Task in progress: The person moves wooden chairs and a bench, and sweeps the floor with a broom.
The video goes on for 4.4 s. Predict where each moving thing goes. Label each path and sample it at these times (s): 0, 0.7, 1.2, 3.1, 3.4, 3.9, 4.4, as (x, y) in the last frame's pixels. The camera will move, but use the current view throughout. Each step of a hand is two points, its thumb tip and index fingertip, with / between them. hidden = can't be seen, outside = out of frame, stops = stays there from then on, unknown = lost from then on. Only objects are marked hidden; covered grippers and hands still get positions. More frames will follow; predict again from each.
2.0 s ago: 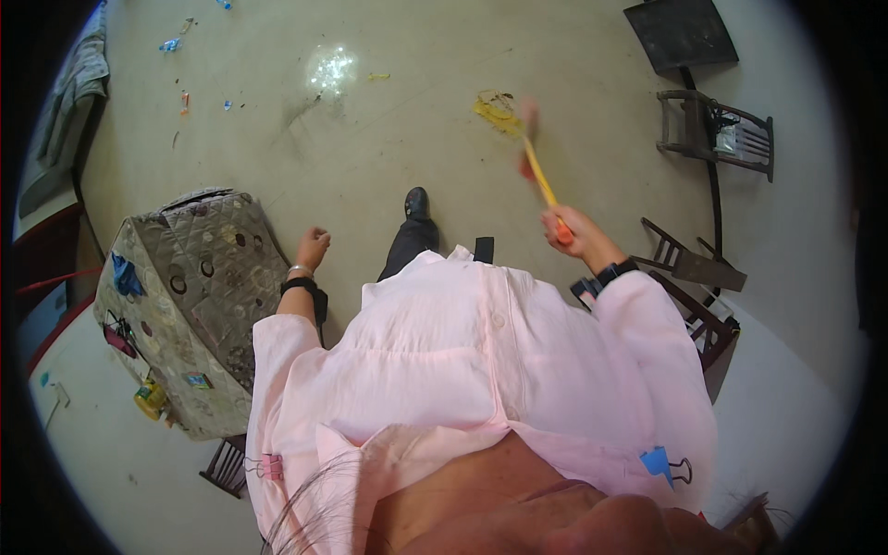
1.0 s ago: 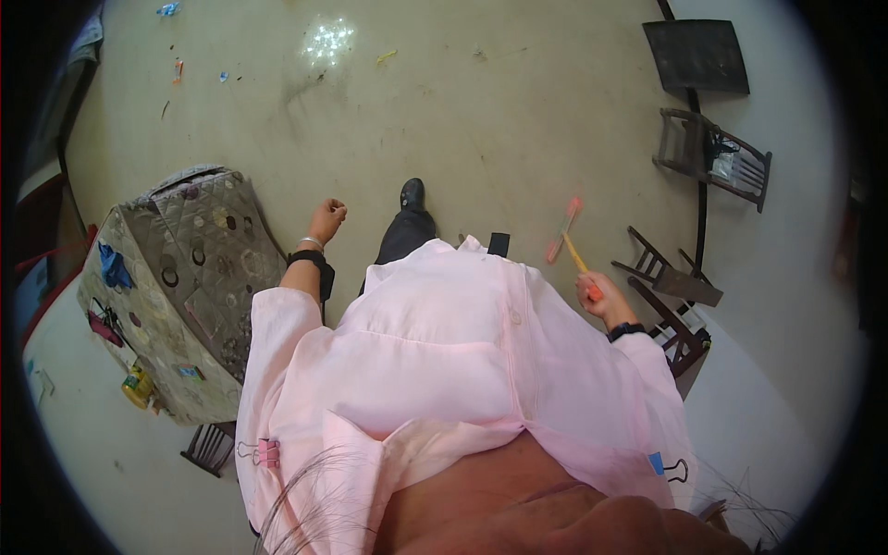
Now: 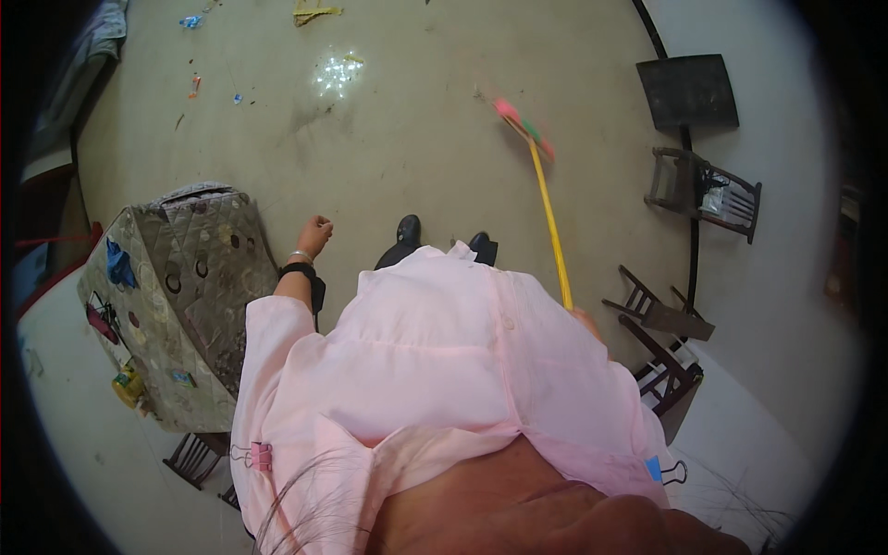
yellow-handled broom with pink and green head: (545, 198) (520, 51) (510, 104) (367, 170) (320, 43) (304, 175) (279, 59)
left hand: (329, 225)/(328, 225) (378, 282)/(374, 284) (412, 307)/(407, 306) (489, 315)/(490, 317) (450, 310)/(451, 310) (439, 306)/(440, 308) (430, 254)/(437, 257)
right hand: (560, 307)/(566, 312) (542, 107)/(550, 113) (606, 194)/(612, 194) (386, 74)/(386, 70) outside (324, 70)/(329, 59) outside

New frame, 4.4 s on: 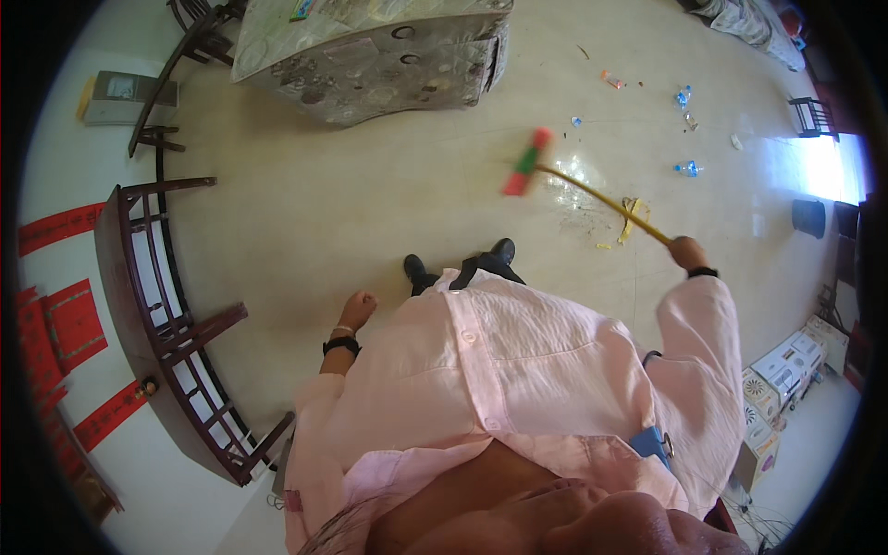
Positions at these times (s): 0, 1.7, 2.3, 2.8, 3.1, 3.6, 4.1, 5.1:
yellow-handled broom with pink and green head: (597, 196) (621, 164) (609, 210) (659, 205) (558, 205) (688, 241) (542, 204) (596, 217)
left hand: (373, 298)/(369, 300) (387, 278)/(383, 277) (400, 255)/(395, 253) (394, 263)/(391, 260) (389, 260)/(385, 258) stops
right hand: (670, 245)/(676, 249) (661, 245)/(662, 252) (665, 273)/(669, 277) (710, 280)/(711, 285) (630, 264)/(632, 268) (704, 310)/(705, 319) (617, 261)/(621, 266) (652, 287)/(654, 289)

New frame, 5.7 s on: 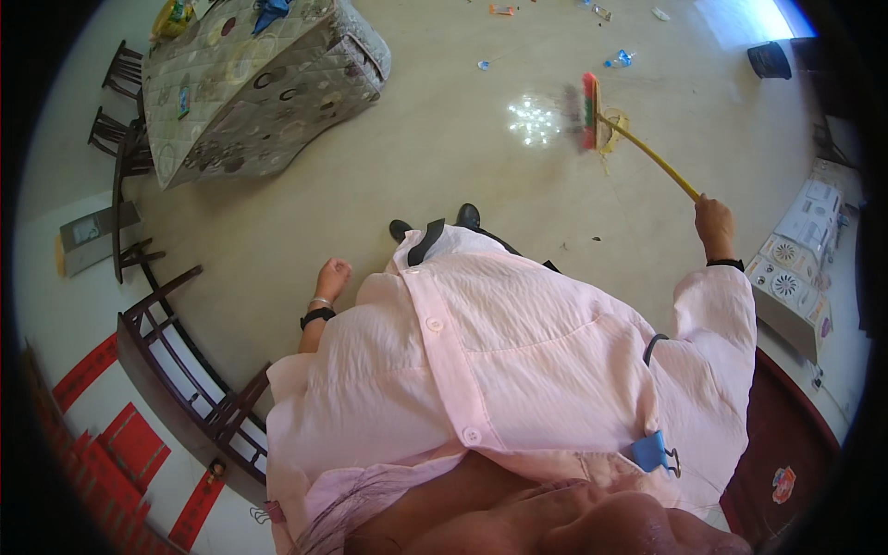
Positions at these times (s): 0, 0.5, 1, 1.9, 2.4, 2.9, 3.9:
yellow-handled broom with pink and green head: (645, 150) (553, 157) (596, 119) (420, 62) outside outside outside
left hand: (347, 266)/(345, 265) (336, 264)/(335, 265) (324, 268)/(325, 270) (226, 226)/(230, 227) (193, 205)/(196, 208) (171, 186)/(173, 193) (163, 150)/(168, 161)
right hand: (697, 205)/(702, 207) (645, 194)/(652, 196) (662, 148)/(661, 149) outside outside outside outside

